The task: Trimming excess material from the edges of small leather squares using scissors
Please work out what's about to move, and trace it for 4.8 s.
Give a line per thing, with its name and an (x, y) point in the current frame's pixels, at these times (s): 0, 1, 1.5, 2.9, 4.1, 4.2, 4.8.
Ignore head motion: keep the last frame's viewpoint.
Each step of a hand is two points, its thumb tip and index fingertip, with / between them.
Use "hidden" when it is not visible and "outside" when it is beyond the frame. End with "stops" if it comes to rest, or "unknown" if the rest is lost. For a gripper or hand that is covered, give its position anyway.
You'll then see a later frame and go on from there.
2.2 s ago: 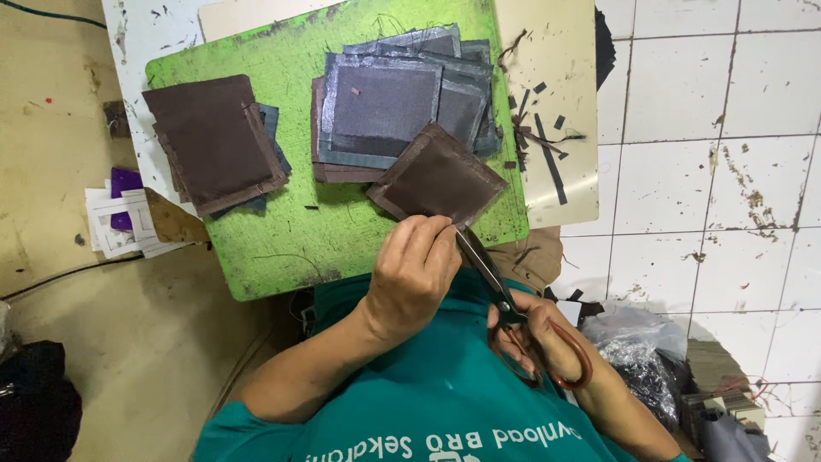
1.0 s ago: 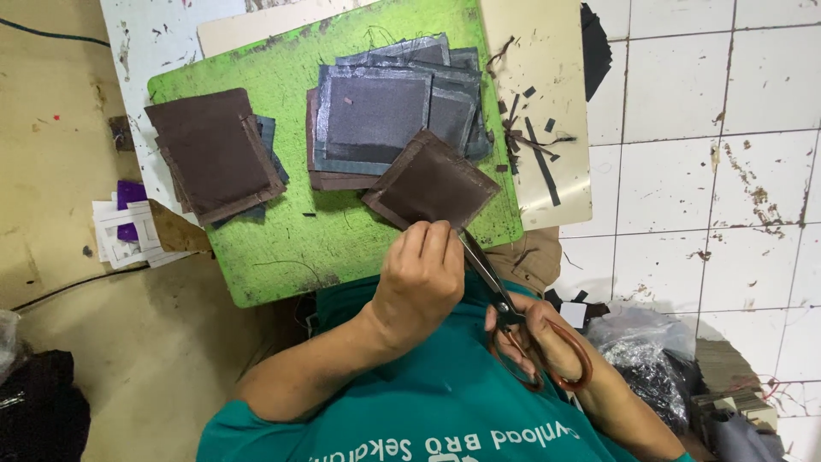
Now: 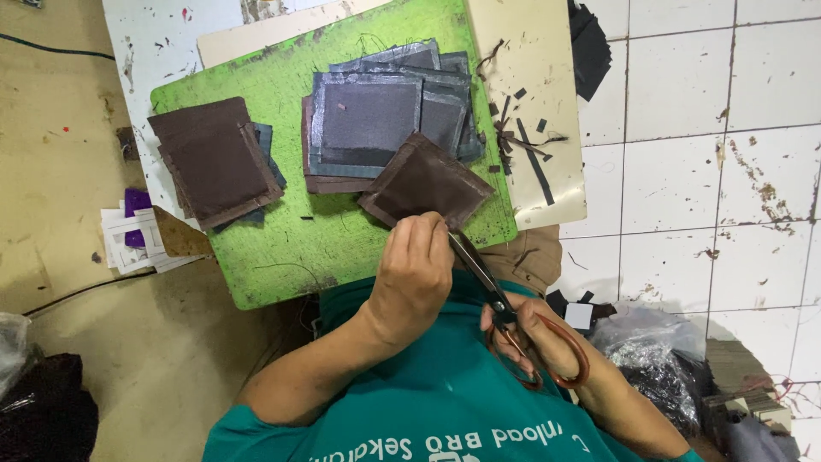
large scissors with brown handles: (503, 312) (507, 311) (505, 310) (539, 303) (441, 249) (420, 248) (422, 255)
brown leather square: (425, 190) (423, 191) (422, 189) (412, 217) (379, 188) (375, 185) (382, 177)
left hand: (441, 227)/(443, 223) (449, 231)/(448, 224) (439, 224)/(440, 224) (417, 266)/(426, 250) (368, 224)/(382, 219) (374, 228)/(383, 215) (389, 242)/(388, 224)
right hand: (527, 306)/(480, 328) (535, 310)/(484, 327) (527, 304)/(481, 325) (556, 325)/(506, 304) (399, 239)/(409, 231) (386, 246)/(395, 236) (405, 251)/(398, 239)

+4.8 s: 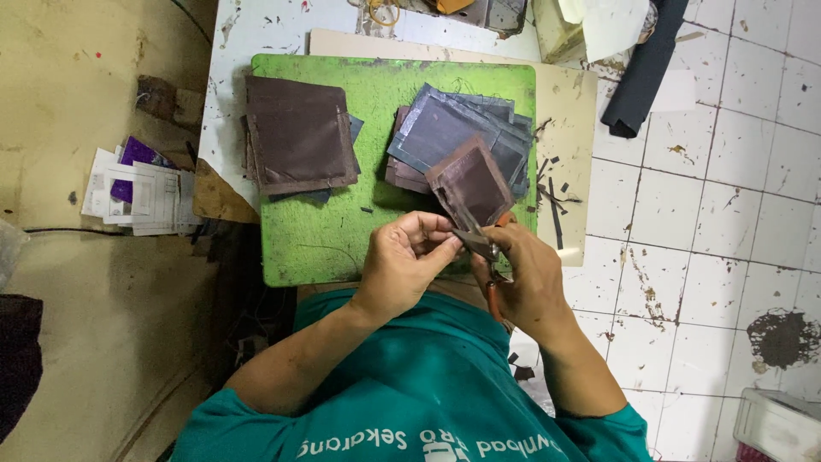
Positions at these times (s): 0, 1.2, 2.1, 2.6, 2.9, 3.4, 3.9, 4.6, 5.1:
large scissors with brown handles: (491, 257) (510, 251) (494, 249) (490, 244) (502, 242) (503, 239) (517, 237) (514, 234) (497, 240)
brown leather square: (471, 186) (475, 189) (483, 186) (485, 186) (486, 188) (493, 190) (493, 192) (496, 194) (501, 192)
left hand: (460, 241)/(456, 227) (468, 243)/(466, 229) (467, 243)/(467, 228) (473, 243)/(472, 232) (468, 239)/(473, 241) (469, 232)/(477, 230) (469, 232)/(475, 230) (472, 233)/(477, 232) (478, 234)/(477, 232)
right hand: (471, 253)/(478, 239) (472, 248)/(493, 235) (472, 245)/(485, 228) (477, 242)/(483, 229) (482, 233)/(490, 217) (478, 230)/(497, 220) (491, 228)/(510, 221) (484, 231)/(503, 223) (488, 235)/(496, 221)

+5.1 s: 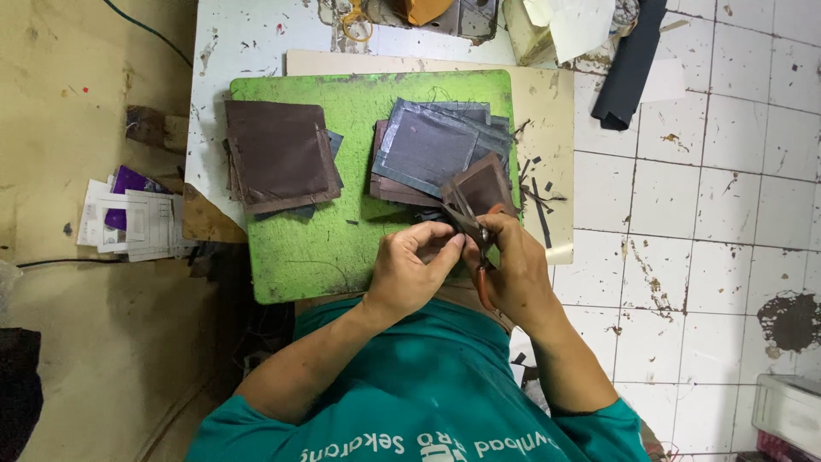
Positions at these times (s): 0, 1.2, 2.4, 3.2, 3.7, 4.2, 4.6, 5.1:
large scissors with brown handles: (481, 244) (505, 232) (482, 306) (474, 300) (479, 301) (483, 300) stops
left hand: (461, 239)/(461, 237) (458, 242)/(465, 239) (449, 215)/(449, 212) (451, 224)/(449, 218) (453, 225)/(453, 217) (454, 225)/(454, 216) (454, 227)/(456, 227) (462, 228)/(467, 230)
right hand: (472, 239)/(478, 226) (482, 237)/(494, 226) (519, 308)/(460, 321) (518, 298)/(447, 312) (522, 300)/(453, 317) (519, 302)/(457, 318) (522, 302)/(459, 319) (519, 293)/(457, 309)

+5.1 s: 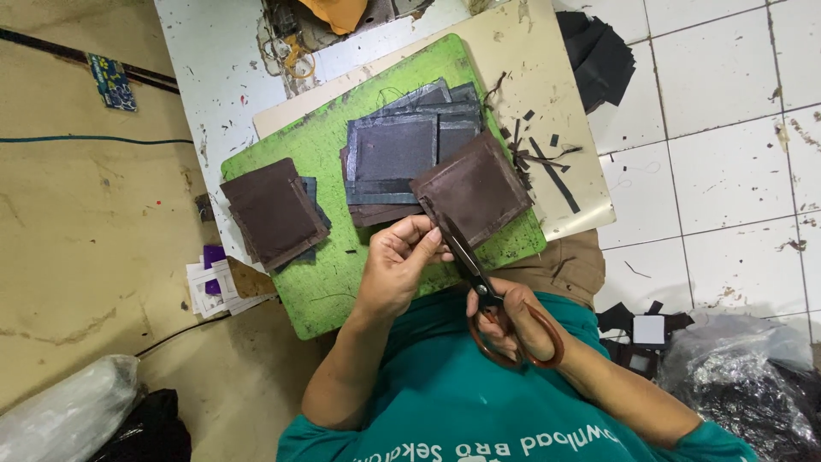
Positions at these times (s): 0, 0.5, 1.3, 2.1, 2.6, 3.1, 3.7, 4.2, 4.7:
large scissors with brown handles: (486, 295) (488, 295) (485, 292) (482, 291) (480, 293) (480, 292) (538, 256) (488, 236) (590, 188)
brown leather square: (471, 191) (471, 193) (478, 201) (480, 209) (479, 211) (478, 212) (454, 223) (454, 218) (456, 229)
left hand: (440, 229)/(450, 227) (428, 222)/(435, 223) (432, 226)/(438, 229) (430, 217)/(440, 220) (431, 219)/(443, 222) (434, 218)/(445, 225) (417, 221)/(432, 219) (384, 256)/(390, 246) (435, 191)/(443, 166)
right hand: (514, 286)/(467, 310) (513, 291)/(473, 317) (509, 283)/(474, 316) (509, 284)/(465, 307) (502, 286)/(465, 313) (495, 291)/(469, 318) (536, 253)/(511, 267) (498, 254)/(483, 228) (571, 187)/(582, 175)

